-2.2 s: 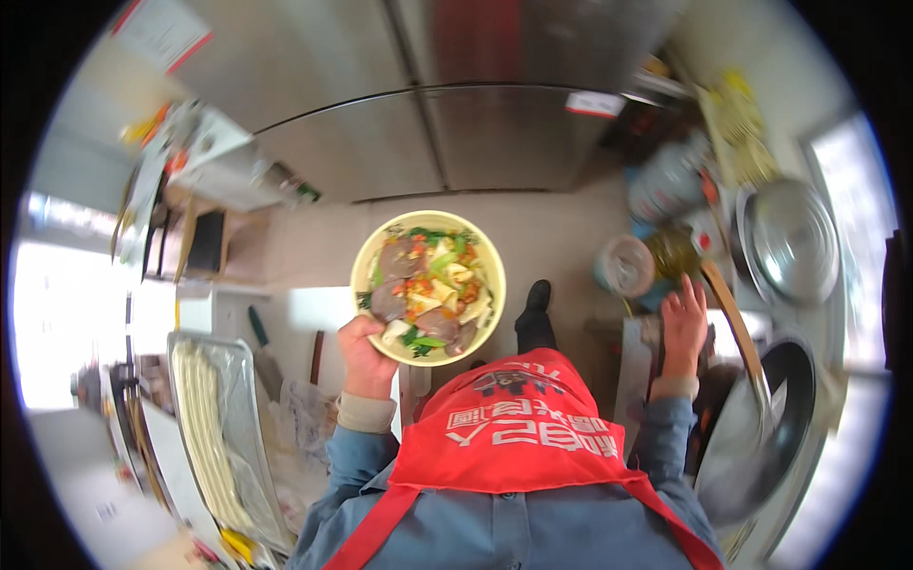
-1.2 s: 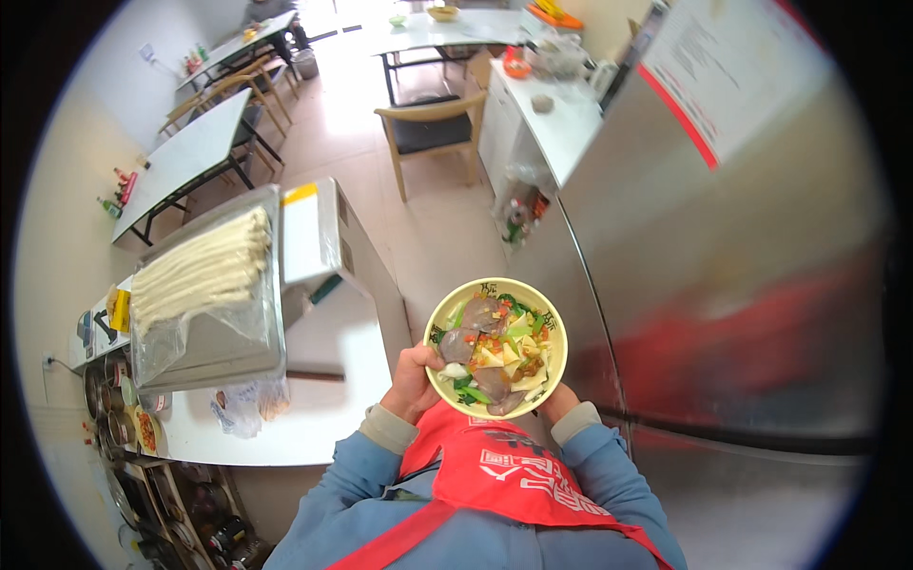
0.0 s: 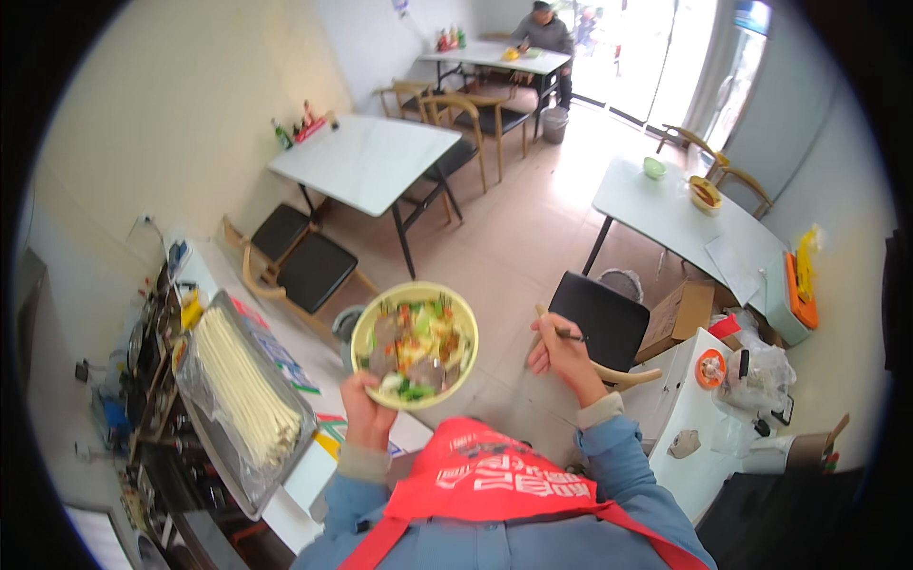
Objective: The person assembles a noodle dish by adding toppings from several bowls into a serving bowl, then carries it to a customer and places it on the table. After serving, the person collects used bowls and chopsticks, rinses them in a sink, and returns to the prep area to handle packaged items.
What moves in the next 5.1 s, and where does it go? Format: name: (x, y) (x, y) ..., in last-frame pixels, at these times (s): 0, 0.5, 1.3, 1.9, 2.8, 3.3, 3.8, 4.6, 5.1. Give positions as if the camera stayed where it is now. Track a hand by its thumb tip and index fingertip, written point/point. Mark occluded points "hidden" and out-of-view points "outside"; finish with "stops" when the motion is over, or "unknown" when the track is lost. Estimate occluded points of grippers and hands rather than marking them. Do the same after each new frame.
yellow bowl of noodles with toppings: (415, 345) (438, 207) (480, 102) (504, 72) (524, 43) (519, 50) (518, 54) (518, 57) (520, 46)
pair of black chopsticks: (568, 335) (552, 231) (568, 127) (564, 85) (565, 46) (550, 43) (545, 41) (544, 41) hidden
left hand: (374, 378)/(389, 342) (409, 220)/(419, 205) (459, 102)/(467, 100) (490, 73)/(494, 71) (517, 42)/(517, 44) (514, 50)/(513, 51) (514, 55)/(514, 57) (514, 58)/(513, 59) (545, 50)/(545, 49)
right hand: (544, 321)/(537, 334) (549, 223)/(545, 221) (570, 120)/(564, 123) (563, 86)/(561, 87) (567, 49)/(565, 49) (554, 45)/(554, 46) (549, 42)/(548, 43) (549, 43)/(548, 44) (547, 53)/(541, 54)

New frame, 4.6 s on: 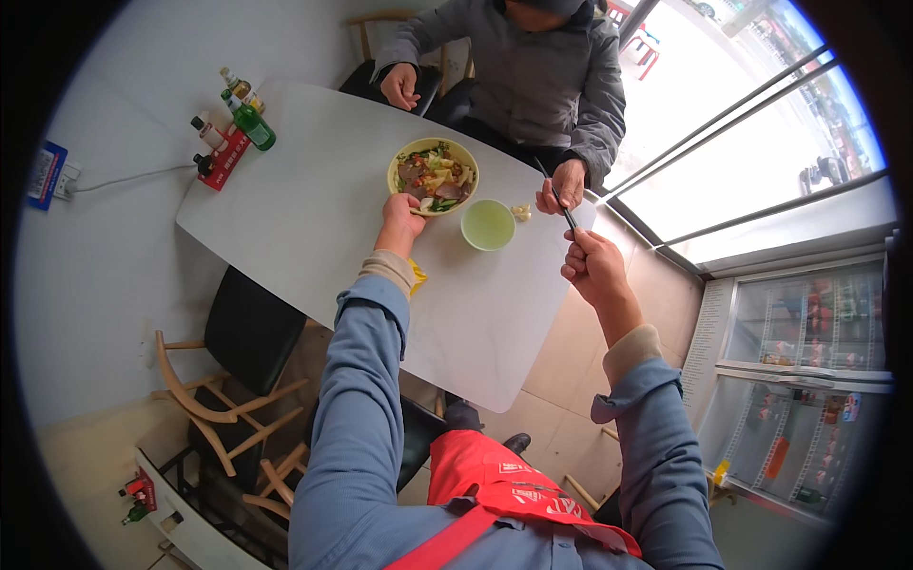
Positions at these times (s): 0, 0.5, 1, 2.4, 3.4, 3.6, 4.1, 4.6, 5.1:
left hand: (414, 198)/(411, 191) (547, 383)/(548, 357) (629, 527)/(624, 519) outside outside outside outside outside outside
right hand: (579, 229)/(571, 236) (549, 371)/(520, 381) (622, 498)/(610, 494) outside outside outside outside outside outside

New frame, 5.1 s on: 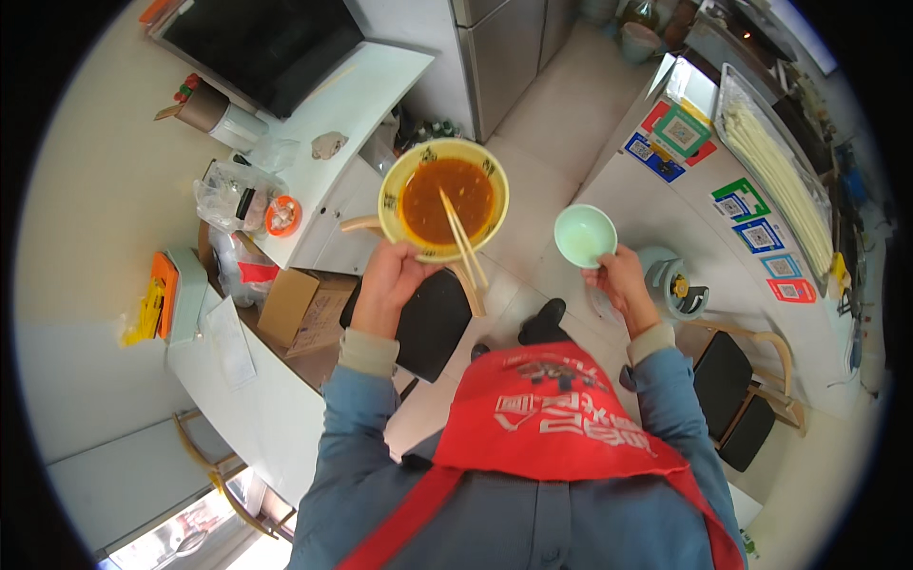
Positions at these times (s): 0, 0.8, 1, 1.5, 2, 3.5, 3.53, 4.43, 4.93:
yellow patterned soup bowl: (444, 199) (532, 4) outside outside outside outside outside outside outside
small pale green bowl: (585, 235) (574, 70) (594, 48) (634, 16) outside outside outside outside outside
pair of light wooden chopsticks: (462, 239) (540, 24) outside outside outside outside outside outside outside
left hand: (421, 251)/(429, 220) (508, 27)/(516, 23) outside outside outside outside outside outside outside
right hand: (601, 260)/(594, 250) (568, 75)/(563, 72) (589, 51)/(587, 49) (632, 15)/(630, 15) outside/(646, 1) outside outside outside outside

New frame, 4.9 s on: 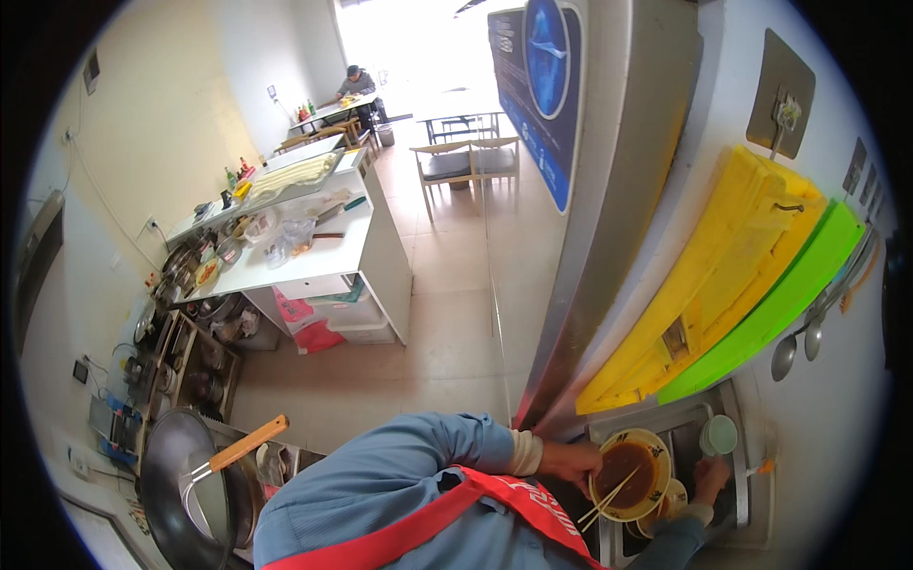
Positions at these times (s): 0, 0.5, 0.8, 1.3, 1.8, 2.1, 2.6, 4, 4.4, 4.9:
yellow patterned soup bowl: (629, 475) (664, 449) (667, 447) (667, 444) (674, 442) (679, 442) (680, 441) stops
small pale green bowl: (719, 435) (735, 415) stops
pair of light wooden chopsticks: (606, 500) (628, 472) (643, 458) (659, 469) (652, 478) (654, 477) (652, 469) (655, 455) (655, 458) (667, 505)
left hand: (597, 477)/(609, 472) (636, 455)/(649, 446) (642, 451)/(653, 444) (645, 447)/(654, 439) (654, 444)/(664, 435) (661, 443)/(670, 435) (664, 441)/(669, 431) (678, 434)/(682, 428) (679, 434)/(682, 426) (666, 443)/(677, 433)
right hand: (718, 454)/(709, 457) (658, 486)/(635, 488) (654, 491)/(648, 495) (670, 501)/(668, 502) (669, 497)/(666, 498) (672, 496)/(668, 497) (668, 494)/(664, 494) (664, 492)/(661, 491) (665, 493)/(662, 492) (673, 514)/(670, 516)

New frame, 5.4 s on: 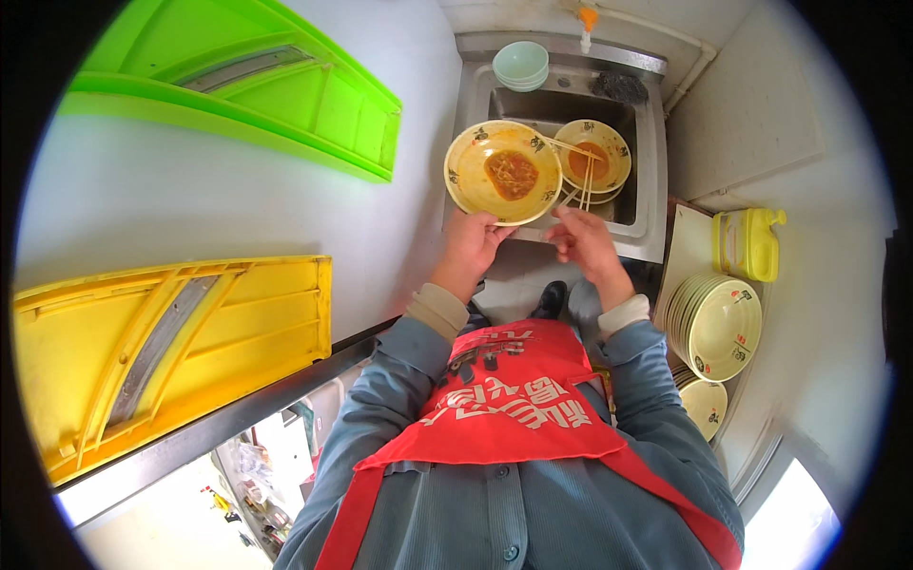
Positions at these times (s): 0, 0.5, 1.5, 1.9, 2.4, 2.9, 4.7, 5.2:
yellow patterned soup bowl: (502, 174) (543, 263) (496, 423) (498, 434) (515, 416) (568, 217) (517, 160) (528, 161)
left hand: (496, 216)/(491, 187) (486, 372)/(495, 367) (399, 389)/(404, 379) (387, 384)/(392, 375) (352, 354)/(354, 356) (354, 368)/(349, 364) (381, 356)/(385, 357) (391, 415)/(397, 415)
right hand: (563, 210)/(556, 224) (545, 320)/(539, 319) (486, 444)/(488, 440) (497, 456)/(497, 452) (492, 450)/(493, 446) (555, 296)/(553, 295) (447, 176)/(441, 177) (378, 318)/(382, 315)

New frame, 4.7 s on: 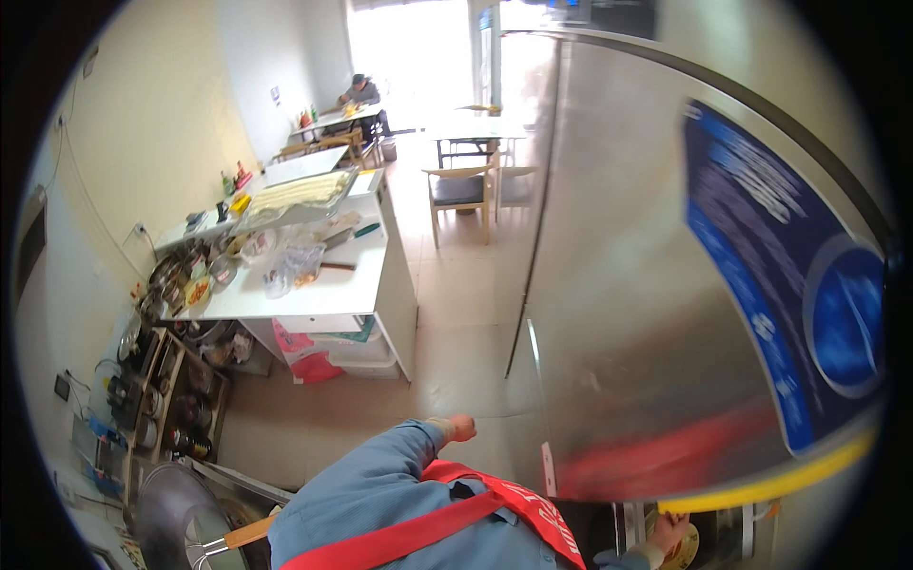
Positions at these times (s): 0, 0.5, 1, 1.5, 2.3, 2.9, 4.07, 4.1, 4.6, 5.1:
yellow patterned soup bowl: (680, 546) (680, 554) (680, 563) outside outside outside hidden hidden hidden hidden
large steel lid with black handle: outside outside outside outside outside outside hidden hidden outside (206, 556)
wire skimmer with wooden handle: (224, 541) (224, 541) (224, 541) (224, 541) (224, 541) outside outside outside hidden hidden
left hand: (473, 434)/(469, 435) (386, 428)/(385, 433) (375, 416)/(381, 429) (391, 475)/(383, 481) outside unknown
right hand: (686, 509)/(684, 502) (540, 452)/(540, 453) (453, 352)/(457, 360) (346, 402)/(355, 401) outside (295, 568)/(290, 562) outside outside (336, 385)/(340, 389) (352, 362)/(354, 366)

